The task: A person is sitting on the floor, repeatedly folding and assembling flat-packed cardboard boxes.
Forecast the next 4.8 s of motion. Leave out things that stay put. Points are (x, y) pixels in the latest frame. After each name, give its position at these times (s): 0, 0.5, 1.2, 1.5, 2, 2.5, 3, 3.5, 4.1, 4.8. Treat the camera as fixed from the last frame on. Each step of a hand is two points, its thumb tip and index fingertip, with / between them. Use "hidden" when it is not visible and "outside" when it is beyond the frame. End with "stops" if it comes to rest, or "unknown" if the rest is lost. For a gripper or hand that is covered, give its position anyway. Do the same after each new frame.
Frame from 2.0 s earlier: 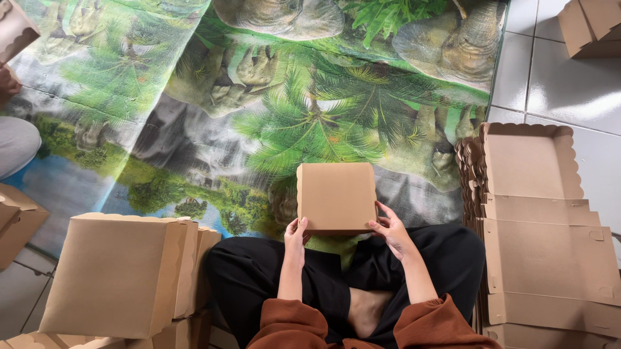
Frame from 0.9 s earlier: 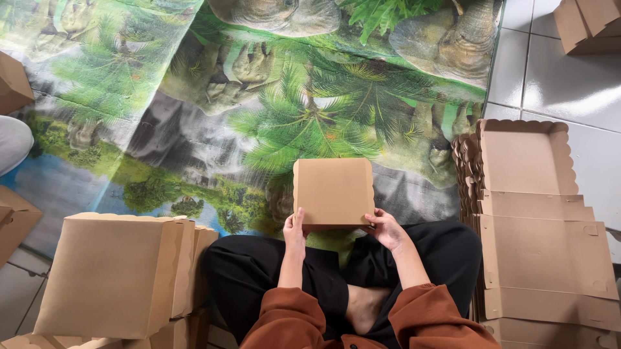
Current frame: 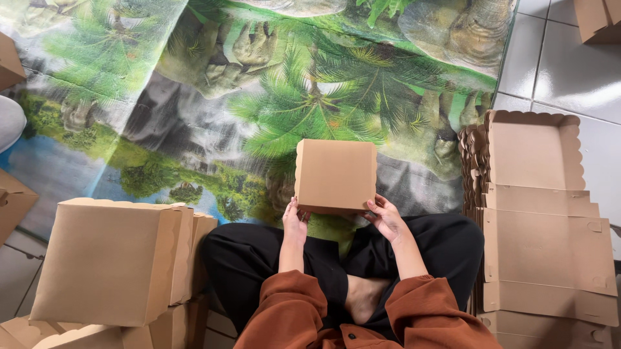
left hand: (294, 197)/(298, 200) (302, 197)/(304, 200) (314, 199)/(312, 194) (312, 200)/(310, 195) (282, 183)/(295, 188) (280, 186)/(291, 194) (285, 188)/(287, 191) (288, 194)/(288, 196) (296, 208)/(298, 188) (304, 216)/(300, 186)
right hand: (367, 199)/(369, 192) (367, 199)/(369, 193) (365, 198)/(367, 192) (361, 200)/(364, 193) (357, 199)/(361, 193) (358, 199)/(361, 193) (356, 199)/(362, 192) (360, 195)/(369, 186) (364, 199)/(362, 180) (376, 210)/(368, 188)

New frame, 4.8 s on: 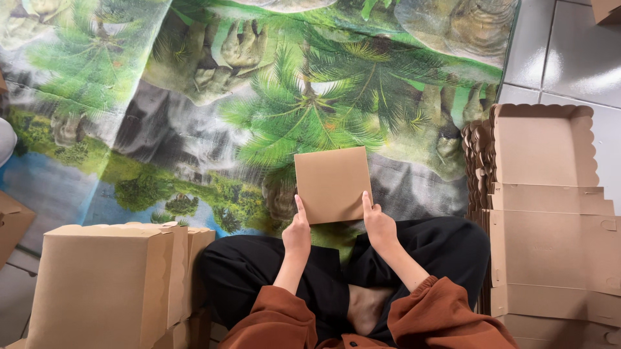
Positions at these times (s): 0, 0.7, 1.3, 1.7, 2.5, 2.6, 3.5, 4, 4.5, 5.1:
assembled brown cardboard box: (333, 184) (334, 181) (331, 186) (332, 188) (339, 191) (339, 192) outside outside outside outside
left hand: (303, 227)/(296, 197) (296, 222)/(298, 191) (298, 240)/(287, 210) (305, 234)/(299, 208) (317, 223)/(312, 223) (318, 223)/(313, 222) outside outside outside outside
right hand: (377, 217)/(368, 195) (377, 214)/(370, 190) (370, 235)/(384, 199) (376, 229)/(372, 201) (379, 205)/(386, 204) (380, 205)/(387, 205) (406, 208)/(395, 203) (404, 217)/(393, 211) stops

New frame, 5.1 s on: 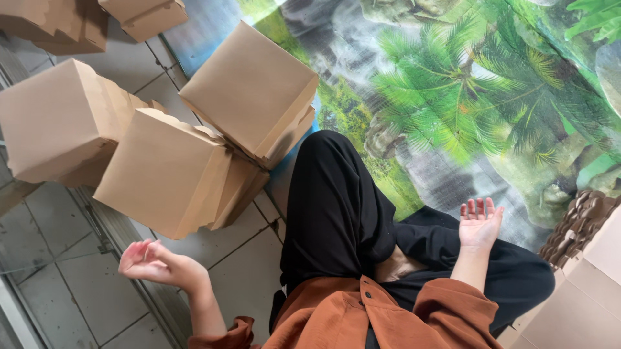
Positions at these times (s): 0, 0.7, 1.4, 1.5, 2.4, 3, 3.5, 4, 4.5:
unfolded scalloped cardboard box blank: (587, 291) (587, 291) (587, 291) (587, 291) (605, 310) outside outside outside outside
left hand: (152, 249)/(140, 246) (429, 248)/(425, 245) outside outside outside outside outside outside (582, 311)/(574, 295)
right hand: (502, 208)/(488, 200) (582, 281)/(568, 265) outside outside outside outside outside outside (589, 344)/(575, 326)

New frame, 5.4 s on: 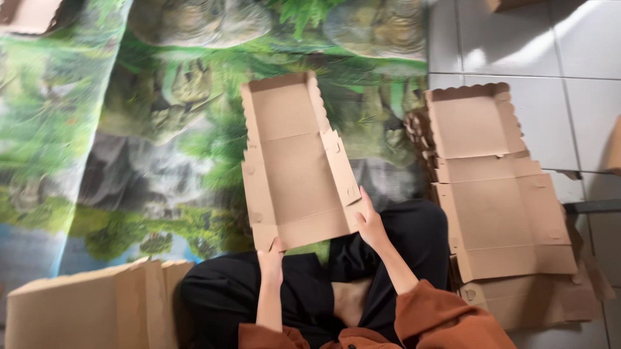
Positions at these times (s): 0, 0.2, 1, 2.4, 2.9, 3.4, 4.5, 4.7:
unfolded scalloped cardboard box blank: (296, 162) (285, 158) (281, 152) (281, 149) (275, 154) (280, 152) (288, 192) (289, 191)
left hand: (279, 235)/(270, 229) (277, 232)/(268, 229) (296, 253)/(290, 224) (298, 245)/(292, 220) (308, 248)/(312, 237) (298, 251)/(304, 256) (295, 240)/(300, 228) (298, 240)/(302, 229)
right hand: (359, 214)/(363, 188) (344, 202)/(351, 189) (341, 234)/(326, 211) (331, 222)/(318, 207) (255, 237)/(263, 204) (286, 218)/(277, 199) (345, 220)/(339, 218) (339, 203)/(337, 205)

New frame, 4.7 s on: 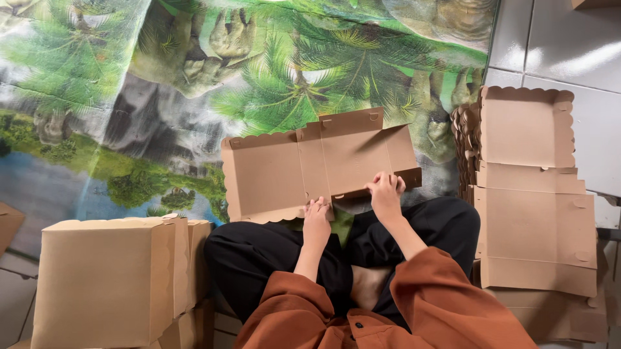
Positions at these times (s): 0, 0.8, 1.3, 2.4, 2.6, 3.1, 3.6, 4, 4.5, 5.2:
unfolded scalloped cardboard box blank: (321, 167) (320, 163) (319, 164) (340, 162) (341, 162) (342, 162) (342, 162) (354, 151) (359, 146) (357, 141)
left hand: (323, 218)/(328, 207) (345, 215)/(344, 194) (349, 215)/(344, 193) (321, 211)/(323, 200) (324, 215)/(322, 199) (320, 220)/(323, 197) (325, 217)/(332, 197) (300, 213)/(305, 200) (299, 218)/(292, 201) (300, 225)/(299, 198)
right hand: (371, 188)/(369, 189) (356, 215)/(347, 191) (381, 200)/(384, 178) (362, 213)/(350, 189) (359, 231)/(342, 226) (351, 219)/(337, 191) (347, 218)/(335, 191) (370, 202)/(352, 181) (355, 216)/(341, 212) (320, 217)/(304, 201)

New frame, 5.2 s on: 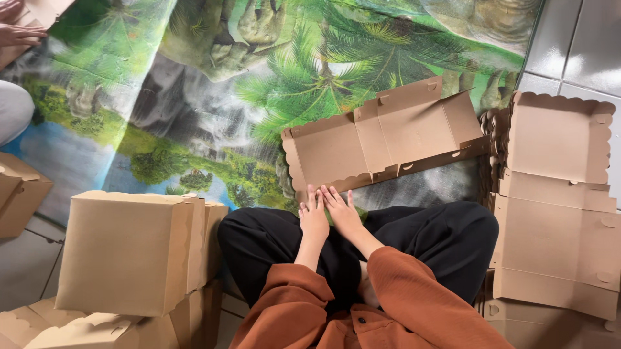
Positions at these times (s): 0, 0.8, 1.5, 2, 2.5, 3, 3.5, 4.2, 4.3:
unfolded scalloped cardboard box blank: (380, 139) (382, 141) (360, 141) (350, 118) (352, 122) (352, 123) (352, 123) (353, 118) (352, 118)
left hand: (315, 218)/(317, 191) (314, 215)/(309, 189) (327, 219)/(330, 219) (315, 200)/(300, 188) (326, 208)/(324, 197) (330, 213)/(329, 201) (335, 214)/(333, 216) (338, 207)/(333, 202) (340, 202)/(334, 200)
right hand: (336, 211)/(321, 194) (373, 202)/(358, 183) (339, 202)/(357, 190) (398, 184)/(402, 175) (386, 205)/(385, 196) (385, 211)/(378, 200) (376, 214)/(381, 202) (380, 194)/(382, 198) (379, 192)/(381, 195)

